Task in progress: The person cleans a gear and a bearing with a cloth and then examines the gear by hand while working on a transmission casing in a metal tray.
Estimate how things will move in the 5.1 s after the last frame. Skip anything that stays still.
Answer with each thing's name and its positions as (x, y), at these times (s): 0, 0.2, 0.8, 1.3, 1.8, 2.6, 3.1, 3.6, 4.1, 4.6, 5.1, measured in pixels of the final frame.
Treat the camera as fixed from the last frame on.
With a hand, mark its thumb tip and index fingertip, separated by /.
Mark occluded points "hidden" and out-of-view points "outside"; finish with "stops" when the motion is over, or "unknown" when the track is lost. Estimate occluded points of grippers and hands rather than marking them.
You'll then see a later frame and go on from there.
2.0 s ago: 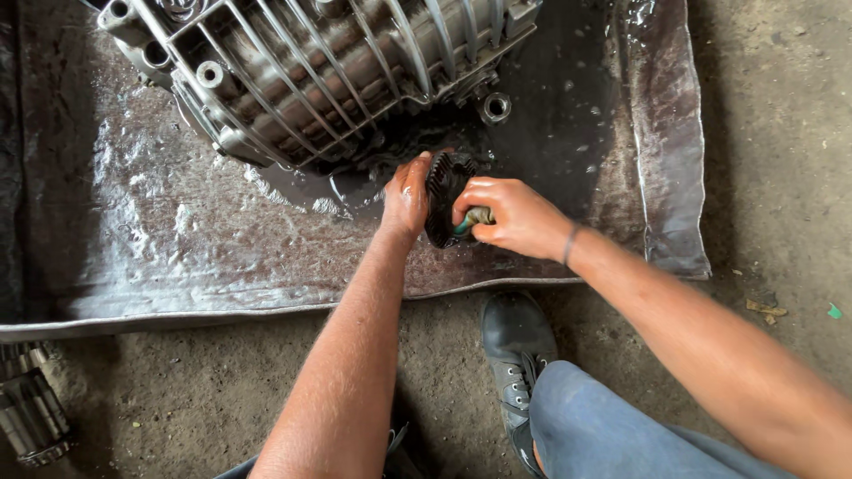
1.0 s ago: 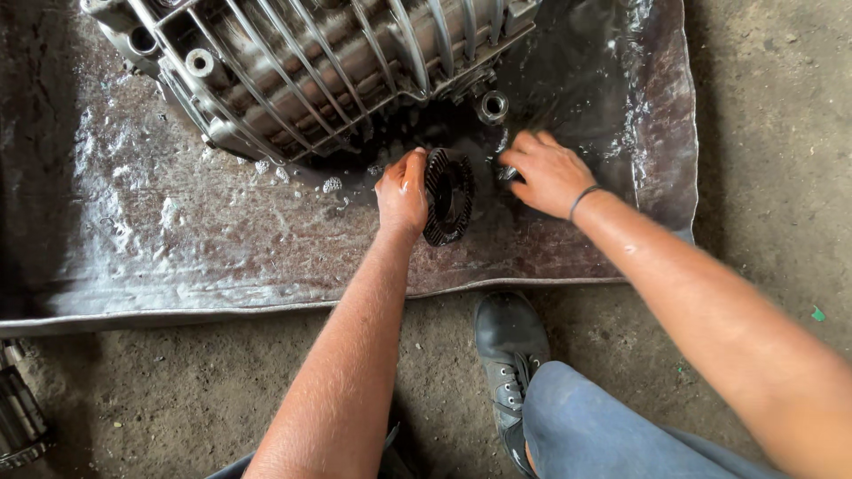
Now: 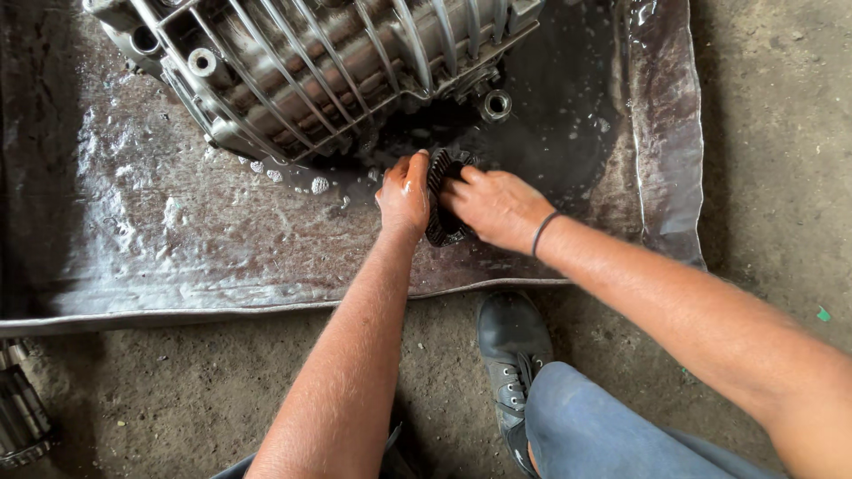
wet olive and green cleaning rag: (499, 168) (500, 162) (504, 145) (460, 210) (460, 223) (460, 241) (456, 227) (466, 217) (477, 206) (513, 159) (458, 210)
right hand: (472, 215)/(455, 203) (460, 225)/(447, 202) (519, 167)/(514, 137) (462, 188)/(455, 180) (462, 220)/(455, 194) (452, 219)/(434, 199) (446, 206)/(428, 196) (460, 209)/(455, 208) (478, 187)/(457, 177) (519, 195)/(518, 170) (445, 225)/(443, 208)

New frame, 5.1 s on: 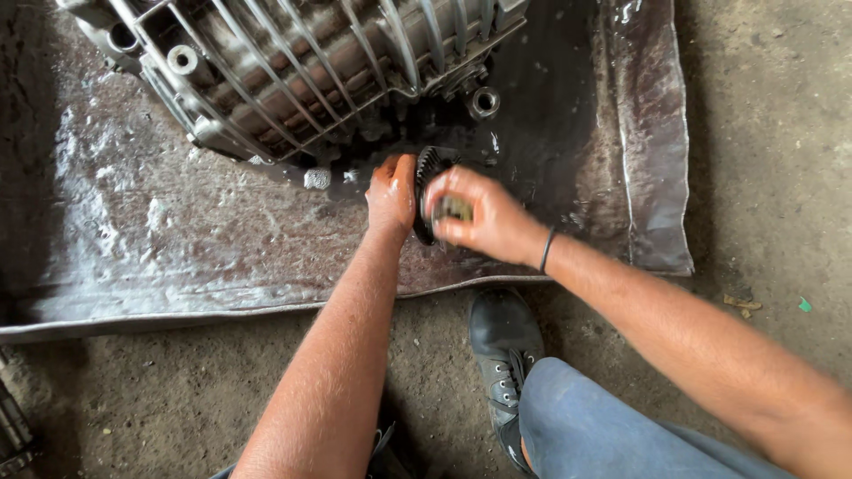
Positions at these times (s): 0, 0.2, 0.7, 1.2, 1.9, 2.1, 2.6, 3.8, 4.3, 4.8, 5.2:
wet olive and green cleaning rag: (451, 209) (470, 222) (461, 185) (450, 186) (460, 224) (459, 182) hidden hidden hidden (453, 206) (503, 158)
right hand: (439, 224)/(436, 207) (479, 227)/(460, 219) (461, 191)/(459, 172) (459, 195)/(451, 170) (455, 223)/(443, 208) (472, 204)/(460, 193) (450, 208)/(442, 175) (450, 210)/(444, 201) (454, 219)/(438, 212) (458, 195)/(441, 189) (516, 162)/(504, 136)

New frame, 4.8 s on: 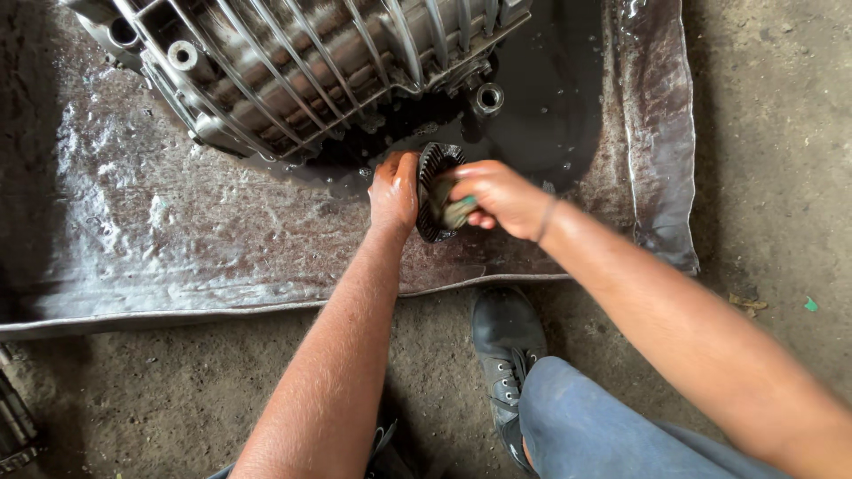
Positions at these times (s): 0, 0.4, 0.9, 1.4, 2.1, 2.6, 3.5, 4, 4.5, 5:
steel gear with flanged cylindrical hub: (434, 192) (442, 190) (440, 195) (438, 210) (432, 226) (438, 209) (435, 186) (438, 179) (459, 210) (482, 244)
wet olive and green cleaning rag: (453, 204) (503, 155) (463, 226) (509, 165) (446, 199) (459, 202) (488, 195) (504, 191) (542, 183) (522, 194)
left hand: (410, 152)/(414, 151) (410, 153)/(414, 151) (410, 154)/(413, 154) (427, 153)/(418, 162) (429, 153)/(422, 168) (433, 158)/(427, 162) (423, 137)/(408, 126) (424, 146)/(402, 149) (512, 155)/(468, 149) (521, 211)/(514, 204)
right hand: (458, 192)/(441, 186) (516, 158)/(504, 133) (475, 228)/(463, 208) (514, 193)/(513, 156) (446, 212)/(446, 194) (453, 216)/(452, 202) (512, 166)/(508, 134) (502, 177)/(500, 168) (523, 166)/(523, 146) (512, 171)/(523, 176)

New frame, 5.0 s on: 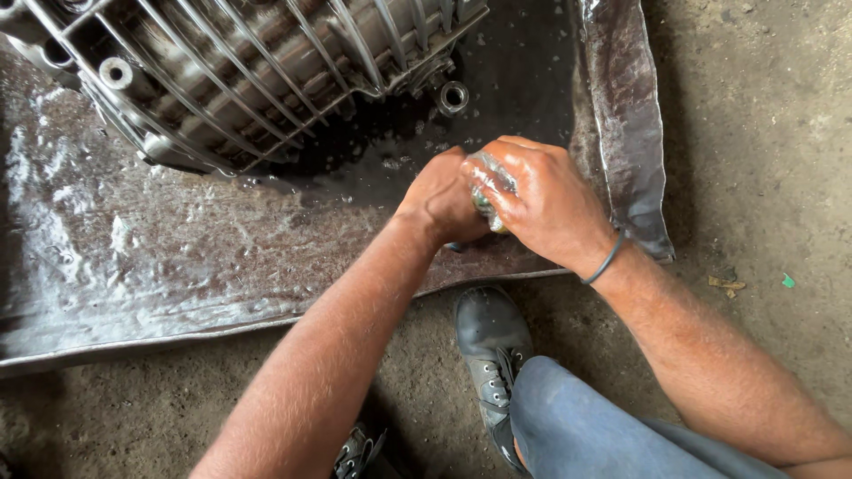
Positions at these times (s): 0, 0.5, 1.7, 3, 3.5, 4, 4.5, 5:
steel gear with flanged cylindrical hub: (457, 243) (434, 182) (425, 192) (405, 184) (414, 177) (404, 184) (326, 326) outside
wet olive and green cleaning rag: (490, 190) (488, 166) (432, 157) (441, 190) (470, 222) (515, 204) outside outside
left hand: (493, 206)/(486, 200) (424, 158)/(419, 168) (387, 139)/(418, 148) (369, 139)/(399, 144) (363, 143)/(375, 163) (362, 157)/(391, 169) (268, 237)/(328, 237) outside/(218, 473)
right hand: (472, 170)/(486, 174) (482, 152)/(478, 157) (420, 156)/(426, 141) (442, 204)/(440, 182) (480, 167)/(453, 194) (508, 175)/(513, 145) (435, 366)/(415, 256) outside

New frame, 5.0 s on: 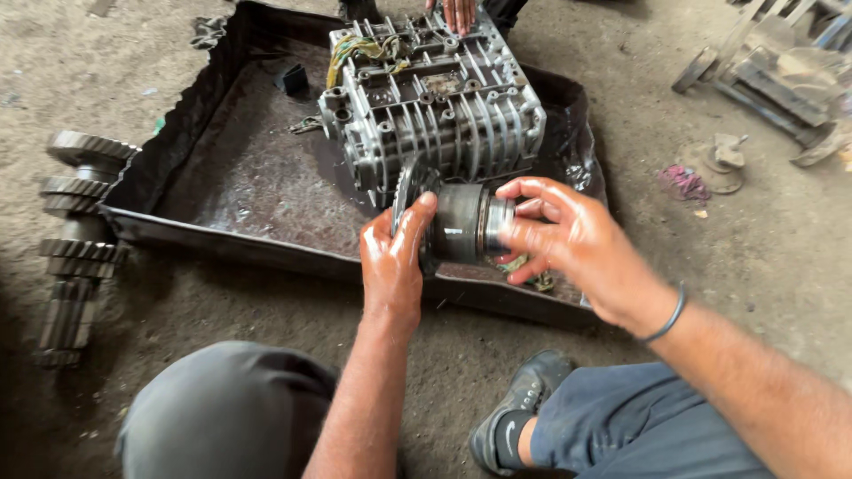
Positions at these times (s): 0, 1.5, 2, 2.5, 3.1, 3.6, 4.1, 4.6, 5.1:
steel gear with flanged cylindrical hub: (453, 222) (436, 222) (427, 229) (430, 220) (432, 220) (434, 218) (443, 222) stops
left hand: (424, 203)/(434, 220) (398, 243)/(412, 239) (395, 228)/(409, 247) (397, 233)/(408, 252) (391, 229)/(409, 232) (388, 226)/(412, 219) (405, 237)/(428, 222) (416, 236)/(433, 229) (405, 236)/(426, 231)
right hand: (507, 234)/(499, 202) (510, 276)/(516, 167) (504, 278)/(492, 222) (498, 284)/(501, 180) (514, 271)/(506, 167) (521, 263)/(502, 162) (529, 243)/(502, 160) (531, 224)/(506, 164) (520, 235)/(502, 165)

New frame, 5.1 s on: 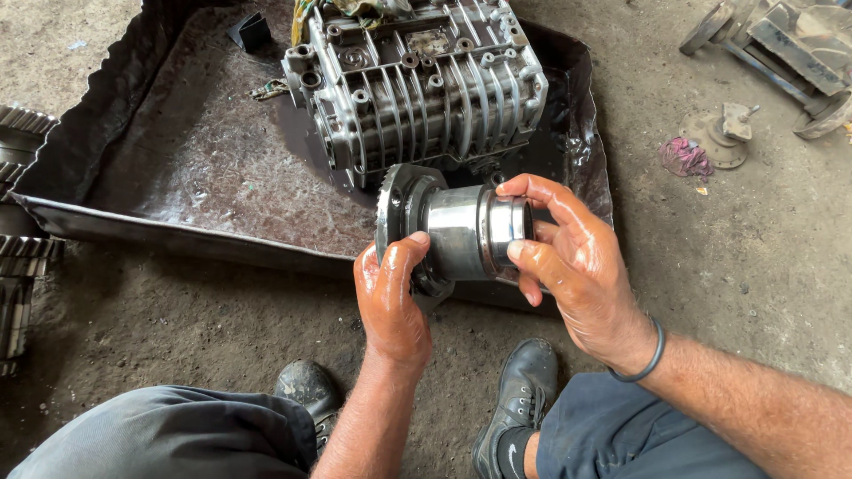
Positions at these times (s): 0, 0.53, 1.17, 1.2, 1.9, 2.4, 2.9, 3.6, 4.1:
left hand: (414, 242)/(430, 243) (406, 241)/(421, 241) (415, 242)/(421, 252) (412, 240)/(417, 251) (398, 241)/(417, 233) (396, 244)/(420, 233) (410, 243)/(420, 246) (382, 233)/(405, 219) (383, 235)/(414, 220)
right hand: (519, 247)/(505, 193) (540, 201)/(500, 196) (523, 204)/(513, 206) (526, 201)/(516, 203) (520, 227)/(506, 200) (499, 286)/(491, 231) (499, 252)/(495, 207) (502, 273)/(485, 186) (526, 255)/(494, 202)

